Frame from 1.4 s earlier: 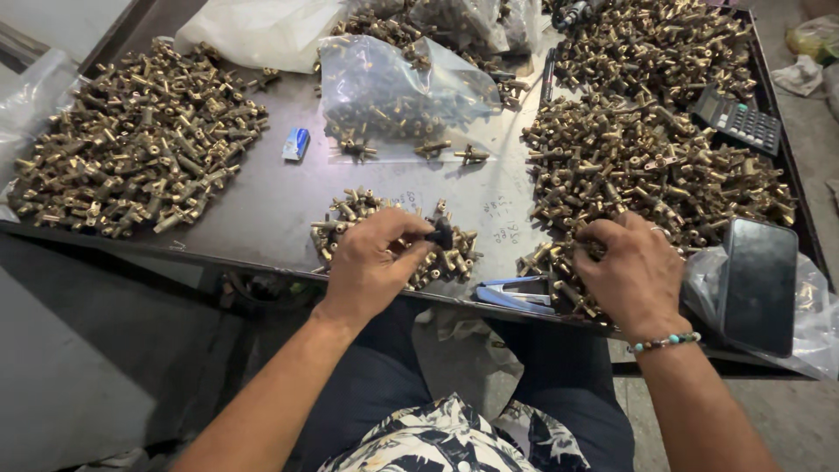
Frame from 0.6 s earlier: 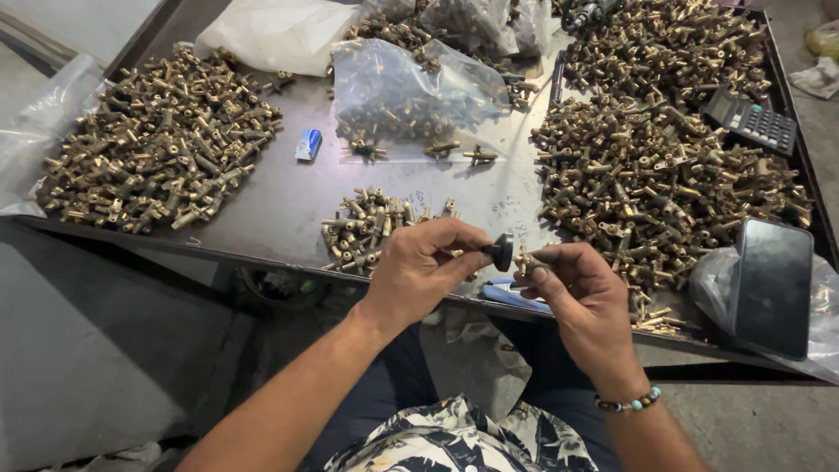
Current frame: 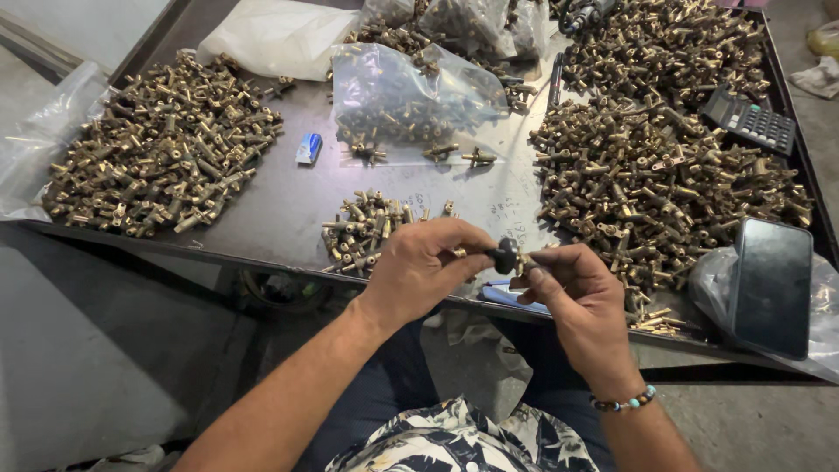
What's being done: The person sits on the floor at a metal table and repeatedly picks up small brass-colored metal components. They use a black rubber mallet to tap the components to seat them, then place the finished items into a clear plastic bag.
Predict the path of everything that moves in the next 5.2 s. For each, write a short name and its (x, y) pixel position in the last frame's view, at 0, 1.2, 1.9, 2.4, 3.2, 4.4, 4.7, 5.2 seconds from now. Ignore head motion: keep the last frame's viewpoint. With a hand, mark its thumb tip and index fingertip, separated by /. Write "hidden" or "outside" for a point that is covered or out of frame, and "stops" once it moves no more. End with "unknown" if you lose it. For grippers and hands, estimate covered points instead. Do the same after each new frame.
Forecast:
black round knob tool: (505, 256) (442, 216) (471, 243) (494, 254) (507, 257) (450, 238) (437, 238) (467, 250)
small brass valve fitting: (527, 265) (484, 237) hidden hidden hidden hidden hidden hidden
small brass valve fitting: hidden hidden hidden (624, 245) (536, 265) (508, 252) (493, 253) (493, 253)
left hand: (484, 265)/(491, 248) (432, 230)/(427, 218) (457, 254)/(455, 238) (479, 265)/(480, 251) (489, 265)/(493, 249) (442, 249)/(443, 235) (421, 250)/(422, 233) (448, 262)/(452, 246)
right hand: (536, 272)/(534, 261) (497, 251)/(498, 223) (614, 252)/(631, 234) (619, 246)/(619, 232) (538, 273)/(535, 260) (518, 251)/(511, 250) (564, 233)/(583, 210) (608, 230)/(616, 225)

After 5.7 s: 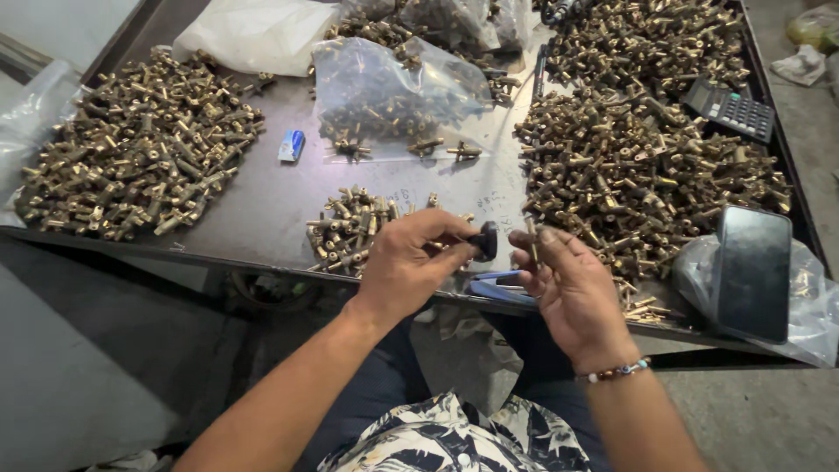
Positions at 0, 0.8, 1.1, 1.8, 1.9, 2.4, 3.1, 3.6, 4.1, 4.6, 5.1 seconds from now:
black round knob tool: (486, 241) (489, 244) (489, 252) (499, 252) (496, 256) (475, 266) (420, 220) (436, 225) (428, 217) stops
black smartphone: (754, 274) (754, 274) (754, 274) (754, 274) (754, 274) (754, 274) (754, 274) (749, 251) (624, 132) (476, 111) (488, 125)
small brass valve fitting: (534, 243) (512, 252) (503, 260) (512, 259) (511, 261) (495, 269) hidden hidden hidden hidden hidden
left hand: (470, 252)/(472, 235) (469, 252)/(475, 234) (471, 258)/(479, 241) (480, 261)/(486, 243) (478, 263)/(486, 245) (462, 269)/(467, 257) (408, 232)/(406, 217) (423, 235)/(420, 221) (417, 229)/(415, 215) stops
right hand: (551, 238)/(538, 233) (524, 255)/(510, 251) (522, 262)/(506, 259) (528, 262)/(517, 259) (527, 264)/(515, 257) (502, 278)/(499, 264) (550, 234)/(607, 179) (691, 279)/(803, 239) (575, 182)/(659, 112) (457, 125)/(509, 76) (531, 191)/(539, 175)

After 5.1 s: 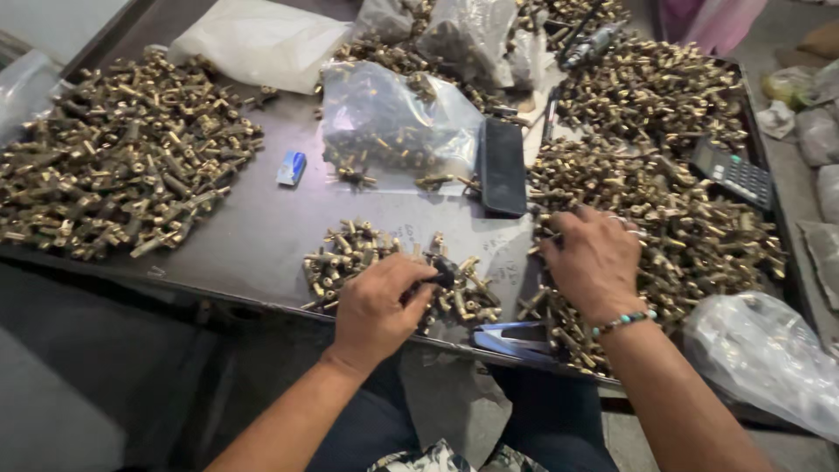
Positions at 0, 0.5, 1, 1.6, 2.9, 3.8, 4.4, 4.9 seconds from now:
black round knob tool: (443, 273) (446, 279) (484, 293) (504, 318) (426, 279) (447, 299) (460, 305) (475, 297)
small brass valve fitting: hidden hidden (537, 289) (525, 320) (476, 292) hidden hidden hidden
left hand: (430, 288)/(429, 272) (431, 292)/(432, 275) (468, 305)/(471, 285) (485, 315)/(492, 301) (411, 292)/(409, 277) (434, 310)/(434, 293) (447, 318)/(447, 301) (460, 306)/(464, 288)
right hand: (545, 246)/(554, 230) (530, 276)/(530, 263) (554, 292)/(543, 287) (525, 331)/(520, 314) (475, 304)/(484, 264) (533, 283)/(546, 270) (536, 281)/(536, 264) (546, 292)/(542, 278)

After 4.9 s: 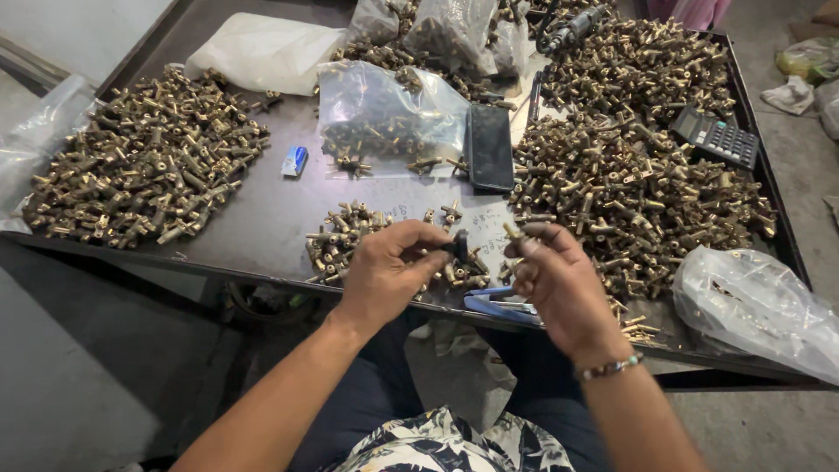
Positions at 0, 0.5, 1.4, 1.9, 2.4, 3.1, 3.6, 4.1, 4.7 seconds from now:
black round knob tool: (459, 248) (482, 255) (469, 276) (413, 242) (448, 255) (477, 258) (469, 267) (426, 234) (444, 252)
small brass valve fitting: (515, 240) (505, 259) (487, 272) hidden hidden hidden hidden hidden hidden
small brass valve fitting: hidden hidden hidden (521, 259) (514, 264) (499, 262) (489, 264) (479, 246) hidden
left hand: (446, 257)/(448, 239) (465, 263)/(469, 244) (447, 284)/(453, 269) (401, 254)/(398, 239) (432, 265)/(433, 249) (461, 267)/(465, 250) (455, 265)/(460, 255) (417, 246)/(416, 232) (430, 257)/(424, 245)
right hand: (530, 245)/(527, 233) (522, 258)/(506, 265) (501, 268)/(496, 297) (547, 257)/(548, 241) (520, 268)/(517, 261) (500, 277)/(497, 264) (492, 277)/(492, 261) (494, 262)/(484, 245) (524, 248)/(529, 237)

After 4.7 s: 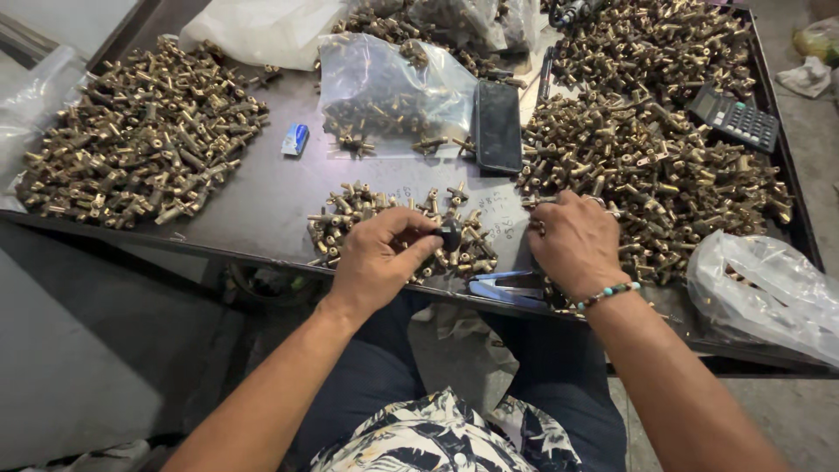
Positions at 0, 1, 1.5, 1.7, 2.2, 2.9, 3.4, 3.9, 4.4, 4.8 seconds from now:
black round knob tool: (450, 236) (450, 236) (485, 239) (497, 246) (497, 261) (491, 264) (433, 221) (456, 239) (481, 249) (487, 242)
small brass valve fitting: hidden (512, 233) (518, 240) (515, 251) (513, 262) (509, 270) hidden hidden hidden hidden
small brass valve fitting: hidden hidden hidden hidden hidden hidden hidden hidden (558, 233) (517, 248)
left hand: (435, 241)/(429, 228) (437, 235)/(447, 219) (466, 244)/(468, 228) (478, 249)/(482, 232) (481, 273)/(487, 255) (469, 276)/(478, 264) (419, 232)/(417, 216) (439, 249)/(440, 233) (467, 262)/(468, 241) (470, 254)/(476, 234)
right hand: (531, 233)/(536, 221) (517, 240)/(523, 229) (536, 247)/(528, 240) (534, 250)/(520, 249) (522, 264)/(509, 258) (521, 259)/(514, 286) (548, 247)/(547, 222) (529, 251)/(547, 242) (567, 228)/(560, 211) (540, 239)/(524, 255)

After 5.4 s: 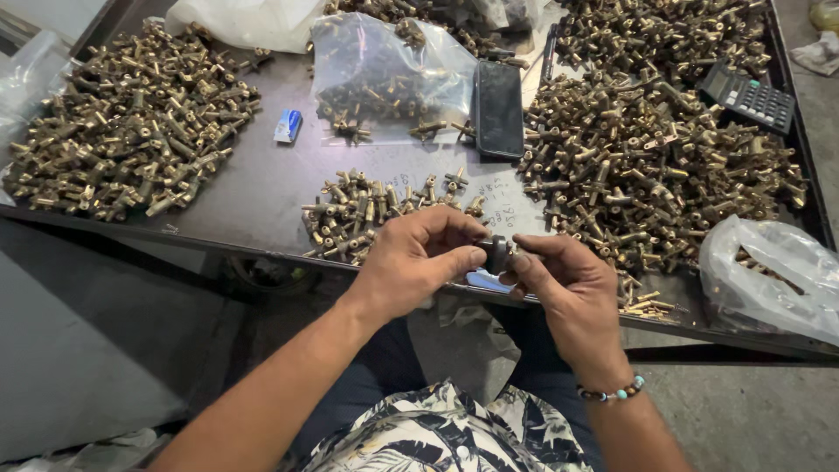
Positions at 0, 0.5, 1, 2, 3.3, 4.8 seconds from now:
black round knob tool: (496, 254) (491, 262) (434, 219) (472, 230) (477, 263) (474, 224)
small brass valve fitting: hidden hidden hidden (536, 219) (506, 263) hidden
left hand: (478, 257)/(483, 239) (466, 273)/(476, 258) (421, 232)/(418, 216) (456, 243)/(454, 224) (461, 269)/(462, 257) (458, 237)/(460, 219)
right hand: (524, 261)/(518, 242) (524, 262)/(514, 282) (500, 247)/(515, 209) (548, 222)/(544, 216) (511, 273)/(511, 258) (526, 243)/(527, 228)

